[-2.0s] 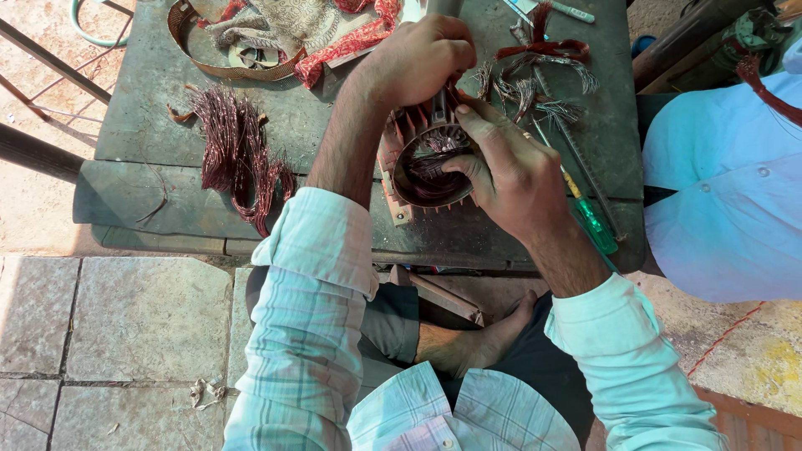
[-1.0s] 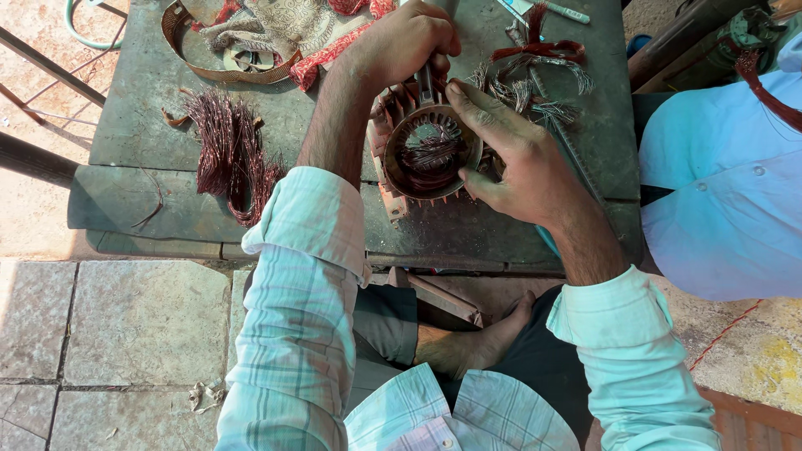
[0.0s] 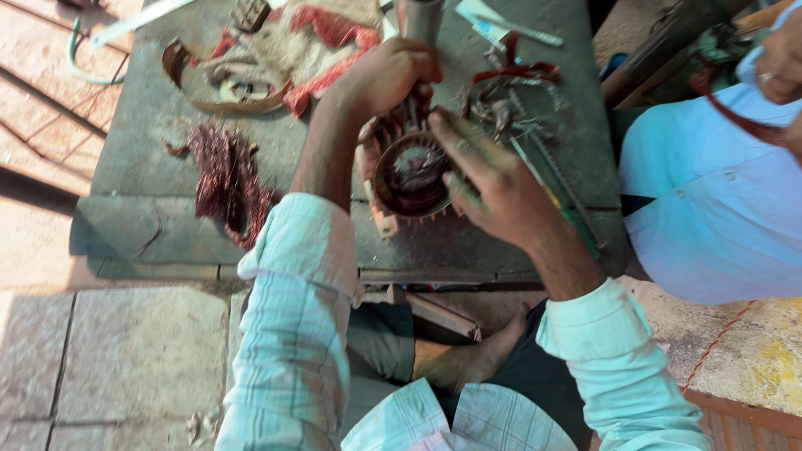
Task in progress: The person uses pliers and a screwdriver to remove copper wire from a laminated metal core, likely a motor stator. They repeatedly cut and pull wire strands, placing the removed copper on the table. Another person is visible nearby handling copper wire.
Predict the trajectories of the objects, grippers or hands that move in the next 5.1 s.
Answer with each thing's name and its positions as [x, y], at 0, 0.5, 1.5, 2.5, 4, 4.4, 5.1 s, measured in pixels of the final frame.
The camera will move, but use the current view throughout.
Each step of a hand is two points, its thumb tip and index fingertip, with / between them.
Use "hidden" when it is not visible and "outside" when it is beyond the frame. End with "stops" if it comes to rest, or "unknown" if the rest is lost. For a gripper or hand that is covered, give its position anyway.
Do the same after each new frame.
finned orange motor stator: [409, 165] [405, 163] [414, 168] [419, 190] [437, 196] [429, 187] [455, 185]
left hand: [423, 74]/[434, 74] [416, 70]/[430, 80] [427, 73]/[425, 84] [451, 141]/[426, 126] [409, 146]/[330, 67] [234, 194]/[292, 157] [465, 183]/[459, 144]
right hand: [439, 179]/[432, 116] [408, 218]/[404, 164] [403, 242]/[417, 191] [400, 246]/[421, 214] [403, 254]/[423, 244] [405, 245]/[427, 241] [429, 246]/[427, 235]

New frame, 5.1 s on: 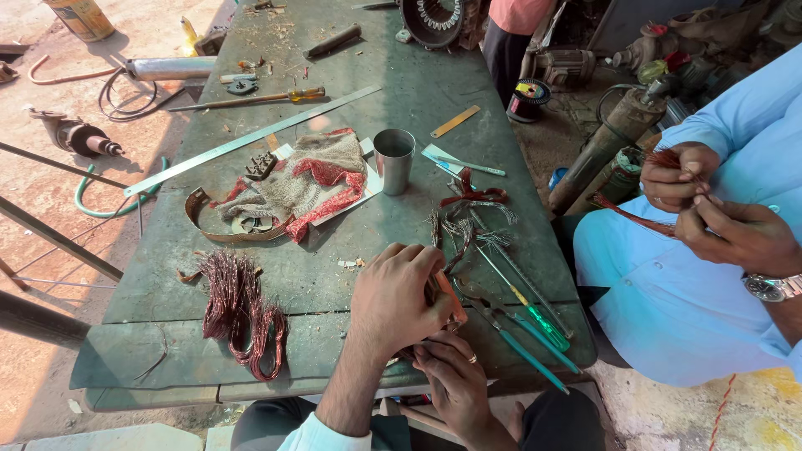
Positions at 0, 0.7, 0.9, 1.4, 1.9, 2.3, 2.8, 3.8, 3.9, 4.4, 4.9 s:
finned orange motor stator: [432, 304] [432, 309] [433, 310] [437, 317] [437, 318] [448, 322] [433, 336] stops
thin copper wire strands: hidden hidden hidden hidden [464, 367] [564, 381] [746, 407] [542, 349] [536, 342] [498, 347] [444, 290]
left hand: [440, 303]/[432, 273] [442, 300]/[433, 268] [437, 298]/[431, 267] [429, 295]/[418, 283] [430, 286]/[416, 282] [438, 292]/[428, 290] [454, 305]/[446, 291] [468, 381]/[482, 385] [455, 369]/[471, 374] [443, 384]/[463, 404] [426, 321]/[436, 331]
right hand: [417, 360]/[414, 350] [423, 351]/[430, 343] [404, 364]/[423, 347] [418, 376]/[426, 368] [469, 406]/[466, 408] [498, 422]/[493, 425] outside [540, 371]/[525, 373] [534, 367]/[519, 368] [512, 375]/[492, 381] [522, 368]/[495, 355]

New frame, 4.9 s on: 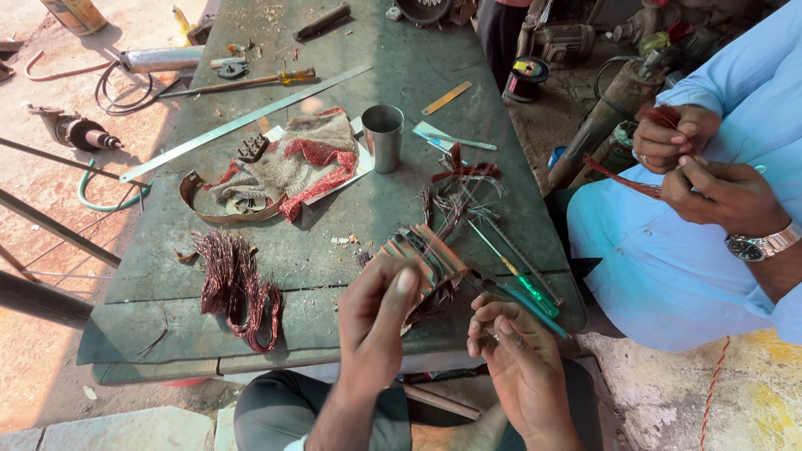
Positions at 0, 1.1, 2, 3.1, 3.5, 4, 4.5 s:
left hand: [409, 277]/[420, 288] [463, 215]/[452, 218] stops
right hand: [507, 324]/[482, 314] [767, 136]/[710, 41] [741, 167]/[704, 116] [437, 357]/[436, 320] [438, 325]/[437, 315] [440, 326]/[439, 313] [444, 312]/[444, 303]

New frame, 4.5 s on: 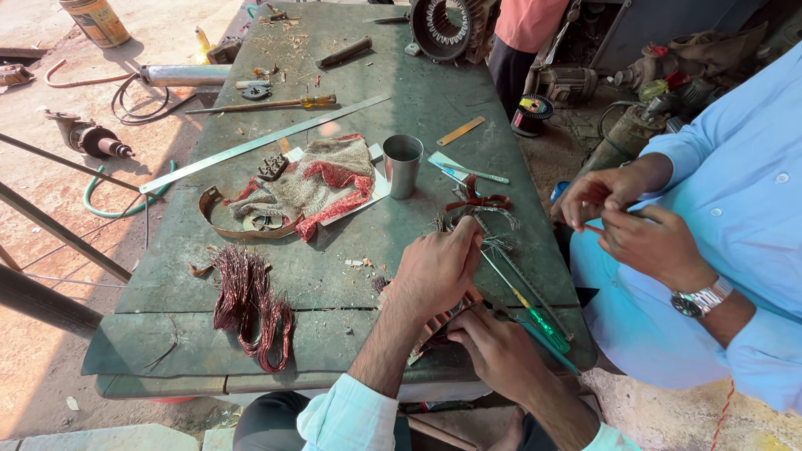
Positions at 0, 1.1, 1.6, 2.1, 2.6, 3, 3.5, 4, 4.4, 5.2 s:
thin copper wire strands: hidden [503, 265] [496, 276] [467, 270] [423, 219] [474, 224] [477, 223] [480, 223] stops
left hand: [479, 241]/[469, 237] [482, 255]/[494, 259] [481, 292]/[502, 291] [453, 282]/[469, 292] [416, 235]/[432, 241] [473, 245]/[456, 248] [469, 249]/[454, 255] stops
right hand: [454, 336]/[455, 327] [606, 337]/[606, 328] [503, 316]/[506, 306] [495, 324]/[493, 309] [687, 298]/[623, 224] [538, 349]/[527, 324] [447, 355]/[445, 341] [446, 352]/[447, 339] [453, 334]/[451, 333] [445, 346]/[449, 333]

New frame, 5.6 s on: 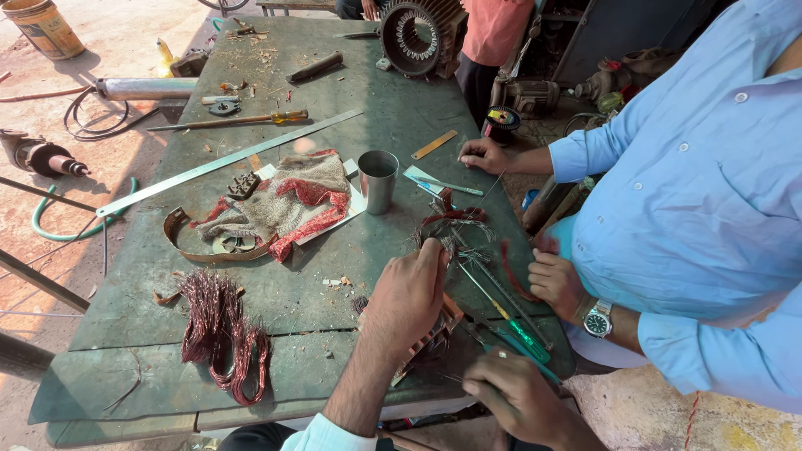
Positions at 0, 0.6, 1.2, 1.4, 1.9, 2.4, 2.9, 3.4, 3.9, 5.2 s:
thin copper wire strands: [459, 233] [465, 233] [465, 237] [462, 238] [463, 259] [464, 288] [470, 297] [396, 270] [329, 268] [353, 291]
left hand: [447, 260]/[432, 266] [458, 259]/[445, 265] [453, 259]/[442, 262] [456, 261]/[445, 265] [441, 255]/[431, 256] [454, 302]/[480, 320] [461, 316]/[491, 321] [396, 291]/[415, 302] [329, 292]/[346, 295] [351, 307]/[369, 311]
right hand: [465, 389]/[470, 386] [497, 410]/[502, 414] [526, 431]/[526, 427] [537, 386]/[520, 395] [757, 437]/[727, 443] [492, 344]/[501, 338] [481, 329]/[486, 330] [507, 340]/[519, 323] [577, 315]/[576, 307] [711, 357]/[688, 353]

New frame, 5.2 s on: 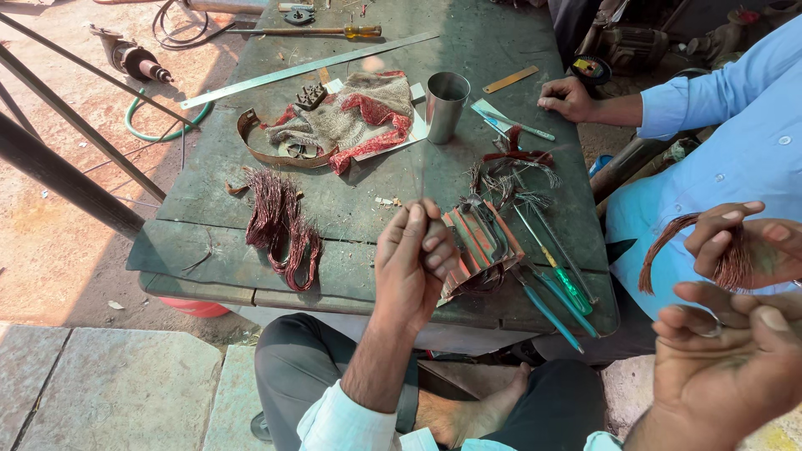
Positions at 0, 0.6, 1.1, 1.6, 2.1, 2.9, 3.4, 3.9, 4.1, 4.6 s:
finned orange motor stator: [474, 248] [474, 248] [474, 248] [474, 248] [474, 248] [474, 248] [474, 248] [467, 241] [462, 242] [448, 254]
thin copper wire strands: [419, 193] [426, 204] [409, 191] [422, 219] [449, 257] [486, 310] [489, 226] [492, 143] [481, 149] hidden
left hand: [413, 207]/[430, 214] [419, 221]/[445, 227] [402, 214]/[422, 223] [407, 243]/[419, 265] [348, 278]/[361, 309] [450, 331]/[456, 350] [320, 240]/[332, 258] [473, 162]/[474, 159] [469, 162]/[471, 163] [518, 180]/[506, 172]
right hand: [781, 329]/[754, 321] [599, 324]/[599, 323] [577, 338]/[566, 344] [566, 290]/[556, 292] [583, 283]/[544, 278] [588, 272]/[560, 289] [602, 273]/[586, 248] [473, 264]/[493, 228] [483, 261]/[489, 229] [450, 304]/[454, 293]

